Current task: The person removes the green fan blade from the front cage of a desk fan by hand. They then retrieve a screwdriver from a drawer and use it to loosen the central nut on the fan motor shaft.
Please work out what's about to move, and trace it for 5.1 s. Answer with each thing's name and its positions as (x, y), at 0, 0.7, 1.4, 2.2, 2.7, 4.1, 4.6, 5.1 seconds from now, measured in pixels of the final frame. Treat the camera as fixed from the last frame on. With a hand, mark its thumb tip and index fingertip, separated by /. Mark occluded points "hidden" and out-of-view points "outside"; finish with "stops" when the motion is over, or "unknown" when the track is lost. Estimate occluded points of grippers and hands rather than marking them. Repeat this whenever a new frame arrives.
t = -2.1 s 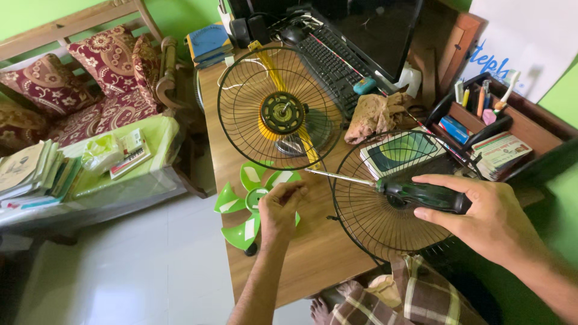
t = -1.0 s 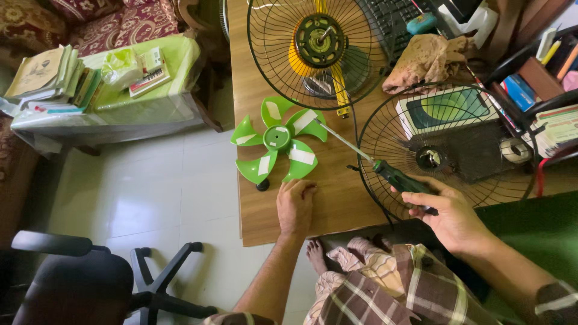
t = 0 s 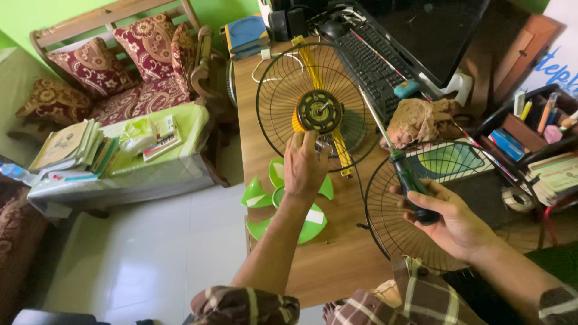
green and black screwdriver: (400, 162) (382, 117) (350, 100) (344, 97) (329, 113) (363, 109) (359, 105) (355, 104)
left hand: (329, 150)/(315, 134) (323, 127)/(315, 88) (327, 126)/(294, 87) (320, 124)/(303, 98) (313, 127)/(315, 124) (307, 127)/(288, 109) (314, 126)/(287, 93) (316, 125)/(295, 90)
right hand: (415, 196)/(405, 185) (390, 144)/(384, 134) (342, 114)/(338, 106) (330, 121)/(340, 113) (331, 129)/(334, 124) (368, 122)/(359, 110) (369, 124)/(362, 105) (365, 123)/(358, 104)

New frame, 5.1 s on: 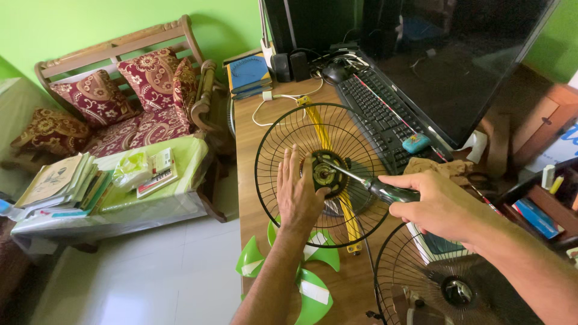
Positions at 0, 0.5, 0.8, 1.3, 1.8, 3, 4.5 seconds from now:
green and black screwdriver: (375, 185) (377, 187) (374, 186) (376, 188) (379, 186) (378, 186) (364, 157)
right hand: (388, 212)/(378, 182) (390, 210)/(380, 181) (388, 209)/(379, 181) (389, 210)/(379, 183) (391, 208)/(381, 181) (389, 206)/(383, 182) (345, 159)/(371, 154)

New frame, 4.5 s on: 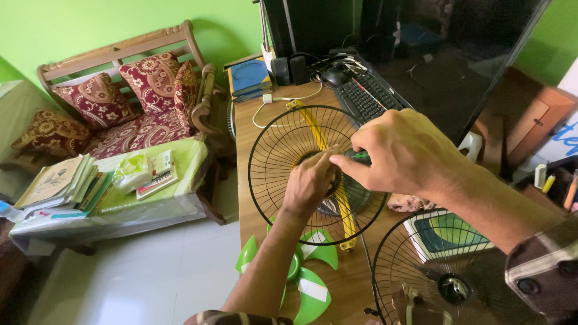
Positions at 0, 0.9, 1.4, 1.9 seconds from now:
left hand: (336, 167)/(334, 154) (292, 157)/(283, 129) (275, 156)/(277, 154) (275, 160)/(279, 155)
right hand: (340, 158)/(365, 154) (356, 141)/(376, 147) (355, 165)/(375, 163) (360, 167)/(351, 149)

